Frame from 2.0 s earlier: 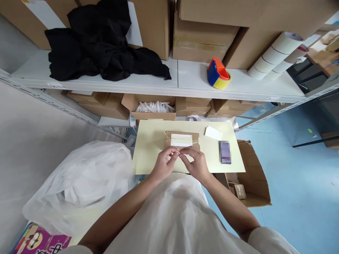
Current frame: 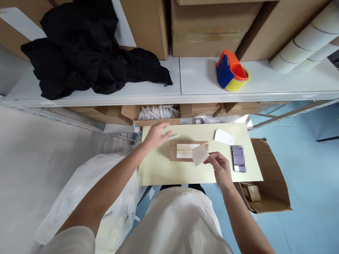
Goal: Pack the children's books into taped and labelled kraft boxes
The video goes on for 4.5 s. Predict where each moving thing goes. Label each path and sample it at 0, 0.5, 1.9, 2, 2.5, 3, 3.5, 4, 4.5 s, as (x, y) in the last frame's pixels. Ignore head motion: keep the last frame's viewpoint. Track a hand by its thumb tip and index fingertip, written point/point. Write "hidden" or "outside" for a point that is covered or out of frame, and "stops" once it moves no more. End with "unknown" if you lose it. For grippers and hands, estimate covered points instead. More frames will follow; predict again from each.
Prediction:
white shipping label: (200, 154) (205, 157) (190, 151) stops
left hand: (171, 134)/(170, 127) (194, 163)/(193, 162) (178, 148)/(175, 144) (178, 149)/(175, 144) (178, 150)/(174, 142) (173, 150)/(169, 143) (186, 155)/(185, 144) (183, 153)/(178, 141) (174, 153)/(172, 148)
right hand: (209, 156)/(207, 159) (211, 166)/(207, 157) (201, 148)/(199, 148) (200, 148)/(199, 148) (200, 148)/(199, 148) (203, 150)/(202, 145) (192, 158)/(192, 147) (198, 153)/(201, 144) (209, 156)/(208, 152)

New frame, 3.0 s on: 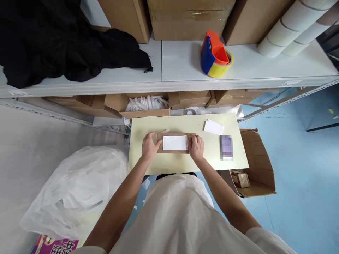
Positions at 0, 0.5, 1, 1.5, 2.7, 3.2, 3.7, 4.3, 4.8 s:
small taped kraft box: (175, 143) (175, 143) (175, 143) (175, 141) (266, 180) (237, 171) stops
white shipping label: (175, 143) (175, 143) (175, 143) (175, 141) (264, 179) (237, 171) stops
left hand: (160, 141)/(156, 134) (172, 146)/(172, 134) (170, 144)/(166, 132) (161, 144)/(160, 139) (299, 182)/(283, 166) (256, 175)/(251, 169) (201, 176)/(195, 172) (176, 181)/(174, 173) (108, 234)/(108, 223)
right hand: (190, 141)/(190, 136) (178, 149)/(179, 137) (186, 144)/(189, 135) (196, 146)/(196, 142) unknown

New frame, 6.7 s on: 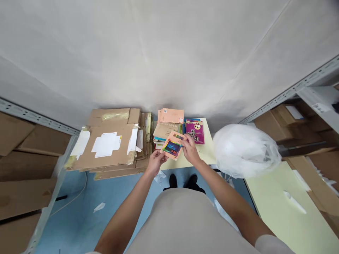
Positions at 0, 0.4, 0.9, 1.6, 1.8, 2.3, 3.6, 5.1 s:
small peach children's book: (173, 145) (219, 165) (318, 238) outside outside outside outside outside
left hand: (167, 152)/(164, 153) (209, 171)/(203, 170) (297, 226)/(286, 220) (334, 243)/(319, 234) outside/(324, 234) outside outside outside
right hand: (185, 146)/(180, 143) (235, 163)/(233, 157) outside/(334, 243) outside outside outside outside outside

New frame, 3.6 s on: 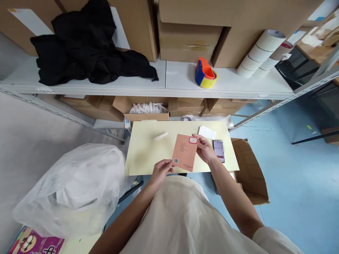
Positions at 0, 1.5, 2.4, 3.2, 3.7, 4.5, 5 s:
small peach children's book: (185, 152) (176, 149) (141, 131) stops
orange and blue tape dispenser: (206, 73) (206, 73) (206, 73) (206, 73) (205, 76) (209, 114) (201, 145)
left hand: (173, 163)/(173, 163) (169, 157)/(167, 150) (135, 137)/(137, 134) (150, 132)/(153, 128) (202, 80)/(194, 79) (210, 126)/(201, 116) (200, 154)/(196, 148)
right hand: (195, 141)/(194, 136) (185, 153)/(184, 145) (145, 135)/(144, 130) (167, 128)/(166, 123) (218, 77)/(218, 75) (216, 125)/(220, 117) (205, 153)/(207, 148)

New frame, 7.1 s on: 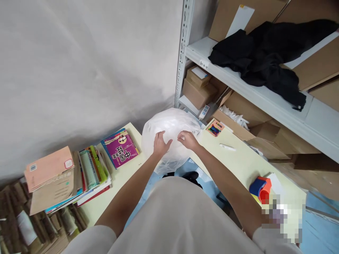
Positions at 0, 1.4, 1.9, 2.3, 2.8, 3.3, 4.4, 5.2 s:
white foam wrap sheet: hidden hidden hidden (196, 131) (242, 135) (245, 156) (224, 166) (221, 164)
left hand: (171, 140)/(167, 131) (157, 156)/(157, 145) (178, 140)/(178, 125) (187, 127)/(184, 124) (194, 121)/(196, 119) (212, 130)/(216, 125) (207, 161)/(207, 152) (210, 132)/(208, 126)
right hand: (179, 139)/(177, 138) (166, 145)/(166, 142) (181, 137)/(179, 131) (203, 138)/(205, 123) (298, 146)/(309, 130) (268, 182)/(286, 181) (231, 178)/(231, 172) (217, 144)/(218, 139)

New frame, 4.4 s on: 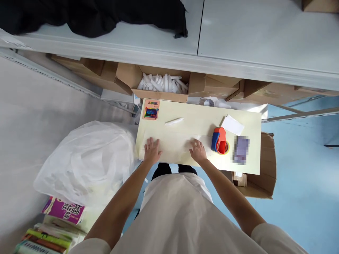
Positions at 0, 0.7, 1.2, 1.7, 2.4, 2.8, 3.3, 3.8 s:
small peach children's book: (151, 109) (151, 110) (153, 116) (180, 141) (195, 146) (195, 145) (192, 144) (178, 145)
white foam wrap sheet: (177, 146) (173, 147) (173, 147) (173, 147) (169, 146) (168, 146) (170, 148) (167, 146)
left hand: (161, 151)/(158, 141) (149, 118)/(144, 112) (146, 122)/(148, 118) (171, 146)/(171, 143) (190, 158)/(193, 148) (190, 159)/(193, 149) (197, 151)/(197, 149) (175, 149)/(176, 150)
right hand: (191, 149)/(190, 144) (159, 128)/(160, 121) (156, 122)/(157, 119) (186, 146)/(187, 145) (202, 154)/(207, 149) (200, 150)/(203, 148) (197, 153)/(198, 150) (175, 158)/(175, 148)

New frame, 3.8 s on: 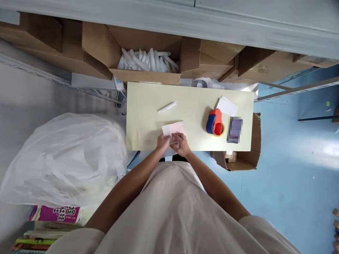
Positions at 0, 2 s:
small peach children's book: (174, 131) (180, 129)
white foam wrap sheet: (162, 134) (175, 131)
left hand: (170, 136)/(171, 137) (179, 135)/(176, 131)
right hand: (171, 146)/(171, 135) (184, 136)/(186, 132)

